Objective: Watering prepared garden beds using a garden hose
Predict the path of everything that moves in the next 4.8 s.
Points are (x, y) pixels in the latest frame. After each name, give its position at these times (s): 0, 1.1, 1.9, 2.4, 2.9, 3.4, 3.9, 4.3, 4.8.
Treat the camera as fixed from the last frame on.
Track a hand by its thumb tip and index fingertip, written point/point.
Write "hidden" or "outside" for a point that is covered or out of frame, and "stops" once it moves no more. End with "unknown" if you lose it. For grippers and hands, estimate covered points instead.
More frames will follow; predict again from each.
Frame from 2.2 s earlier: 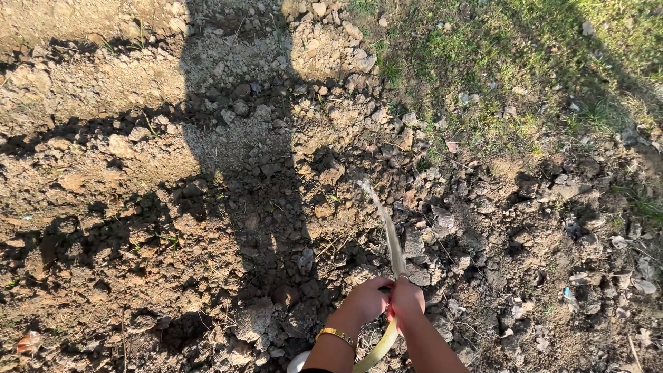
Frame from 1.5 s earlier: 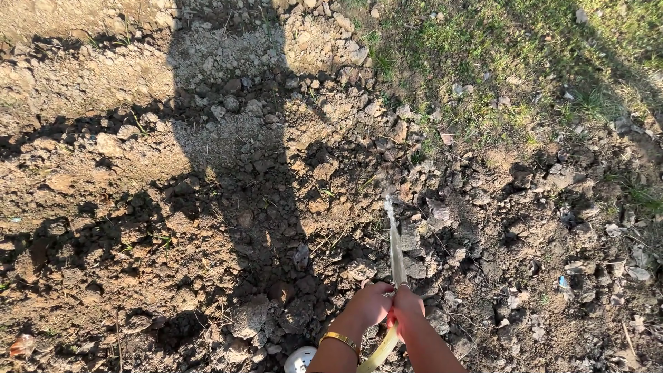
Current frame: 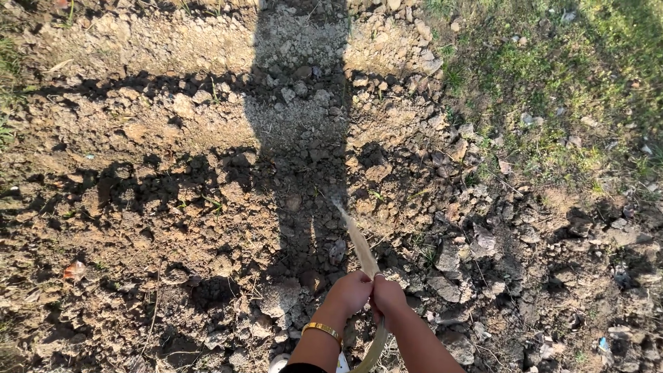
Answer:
yellow garden hose: (378, 342) (352, 355) (342, 365) outside outside outside (303, 367) outside outside
left hand: (367, 285)/(371, 288) (338, 297)/(345, 308) (321, 306)/(326, 317) (316, 316)/(326, 333) (303, 329)/(312, 338) (280, 333)/(290, 332) (264, 341)/(273, 329) (247, 345)/(259, 332) (248, 322)/(267, 332)
right hand: (379, 274)/(371, 300) (347, 285)/(338, 309) (330, 292)/(325, 314) (316, 292)/(314, 315) (299, 296)/(301, 323) (285, 308)/(283, 335) (274, 294)/(278, 309) (255, 303)/(260, 323) (258, 287)/(258, 314)

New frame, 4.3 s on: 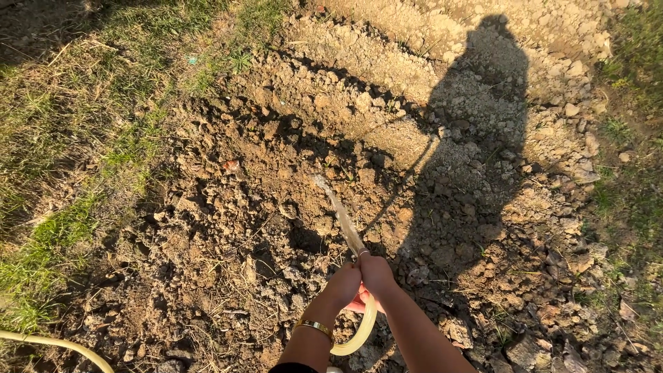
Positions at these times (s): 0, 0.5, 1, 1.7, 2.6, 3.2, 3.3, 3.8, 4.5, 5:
yellow garden hose: (367, 324) (376, 310) (429, 297) (448, 306) (464, 315) (471, 316) (472, 316) (479, 324) (484, 339) (490, 351)
left hand: (356, 273)/(363, 274) (382, 250)/(386, 269) (444, 240)/(450, 254) (467, 248)/(473, 264) (490, 257)/(496, 275) (503, 259)/(503, 277) (506, 257)/(498, 268) (524, 255)/(518, 275) (534, 269)/(523, 289) (545, 289)/(524, 302)
right hand: (363, 254)/(360, 271) (387, 238)/(376, 257) (452, 229)/(440, 248) (474, 236)/(458, 251) (499, 248)/(478, 262) (507, 252)/(483, 266) (509, 252)/(485, 266) (519, 260)/(492, 273) (522, 277)/(495, 289) (535, 290)/(505, 302)

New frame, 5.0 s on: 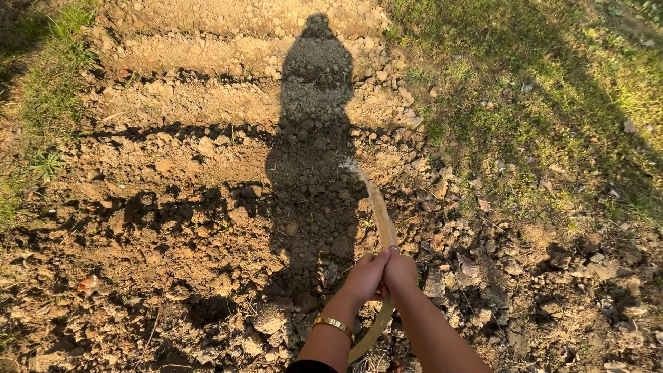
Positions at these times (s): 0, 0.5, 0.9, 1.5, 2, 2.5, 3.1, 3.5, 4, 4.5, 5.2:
yellow garden hose: (380, 322) (391, 323) (401, 322) (413, 316) (425, 314) (432, 315) (416, 311) (407, 310) (415, 313) (418, 310) (428, 321)
left hand: (388, 249)/(387, 264) (406, 252)/(398, 264) (427, 251)/(413, 265) (444, 249)/(429, 261) (455, 247)/(445, 265) (464, 252)/(458, 265) (438, 244)/(428, 262) (429, 240)/(419, 259) (439, 245)/(430, 262) (445, 243)/(436, 259) (462, 262)/(448, 269)
right hand: (391, 249)/(377, 271) (404, 251)/(390, 273) (417, 251)/(403, 273) (433, 246)/(417, 264) (444, 250)/(432, 263) (456, 251)/(442, 267) (431, 246)/(420, 261) (421, 250)/(413, 259) (433, 246)/(420, 261) (437, 242)/(426, 258) (445, 259)/(435, 275)

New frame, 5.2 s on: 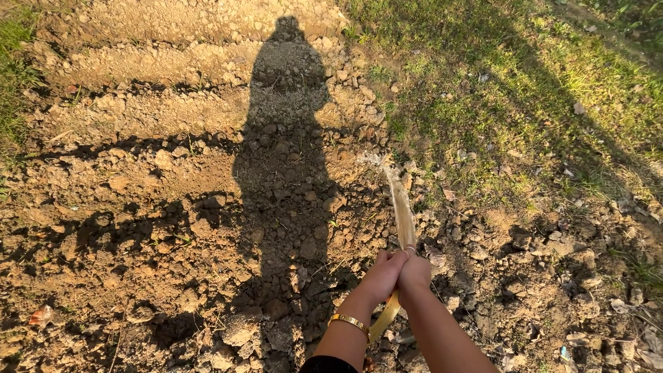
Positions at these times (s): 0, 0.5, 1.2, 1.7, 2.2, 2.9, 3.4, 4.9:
yellow garden hose: (386, 316) (380, 318) (349, 315) (339, 306) (324, 312) (314, 325) (322, 327) (282, 319)
left hand: (411, 255)/(402, 262) (402, 254)/(393, 263) (359, 248)/(352, 261) (344, 240)/(339, 251) (323, 243)/(320, 254) (307, 255)/(307, 272) (323, 259)/(325, 276) (271, 243)/(274, 264)
right hand: (401, 252)/(394, 269) (394, 251)/(388, 267) (354, 246)/(352, 263) (349, 237)/(340, 257) (327, 242)/(321, 264) (321, 254)/(315, 271) (336, 255)/(326, 275) (290, 242)/(284, 259)

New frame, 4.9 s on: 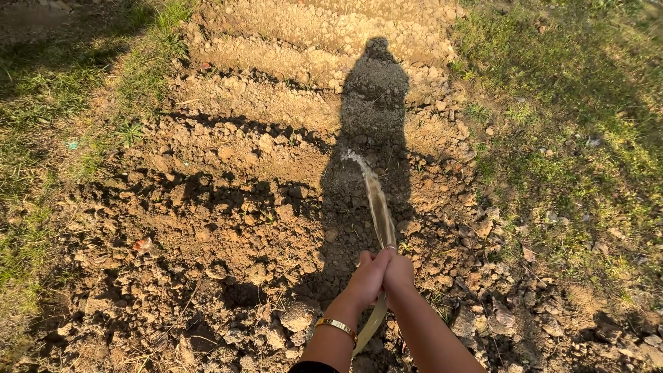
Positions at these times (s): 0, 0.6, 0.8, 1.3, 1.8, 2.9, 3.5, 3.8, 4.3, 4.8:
yellow garden hose: (374, 321) (359, 323) (354, 325) (354, 334) (361, 336) (328, 328) (323, 310) (318, 302) (306, 301) (293, 296)
left hand: (390, 249)/(383, 268) (369, 248)/(363, 267) (365, 251)/(358, 270) (360, 259)/(357, 274) (369, 266)/(366, 282) (327, 254)/(323, 274) (321, 239)/(321, 258) (315, 230)/(315, 249) (303, 229)/(301, 246) (288, 226)/(288, 246)
right hand: (388, 252)/(381, 266) (367, 258)/(359, 269) (364, 259)/(355, 271) (361, 268)/(351, 280) (370, 271)/(361, 282) (334, 257)/(325, 273) (328, 247)/(322, 258) (326, 233)/(316, 252) (314, 239)/(304, 253) (299, 239)/(289, 251)

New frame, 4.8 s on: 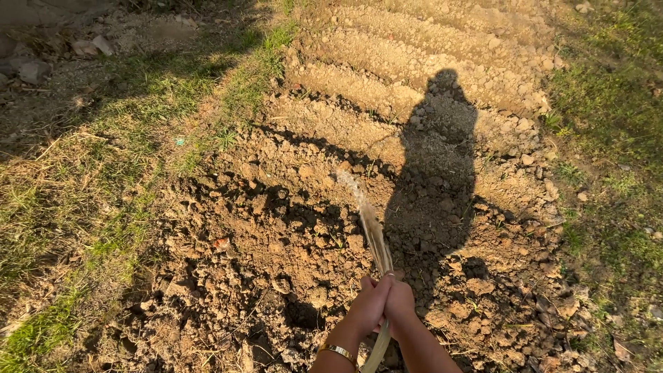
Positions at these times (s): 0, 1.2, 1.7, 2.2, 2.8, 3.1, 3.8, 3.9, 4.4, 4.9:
yellow garden hose: (380, 345) (379, 290) (369, 279) (348, 271) (327, 226) (313, 218) (307, 214) (306, 213) (301, 205) (293, 200)
left hand: (390, 275)/(383, 293) (380, 237)/(376, 254) (376, 237)/(370, 255) (355, 224)/(334, 232) (321, 216)/(311, 228) (306, 209)/(302, 222) (286, 207)/(281, 220) (287, 206)/(281, 218) (286, 202)/(279, 215) (291, 188)/(292, 206)
right hand: (387, 285)/(376, 294) (379, 251)/(371, 266) (377, 252)/(370, 274) (359, 247)/(348, 259) (333, 227)/(322, 247) (320, 218)/(308, 236) (307, 208)/(297, 228) (306, 208)/(296, 227) (300, 199)/(294, 219) (295, 206)/(290, 220)

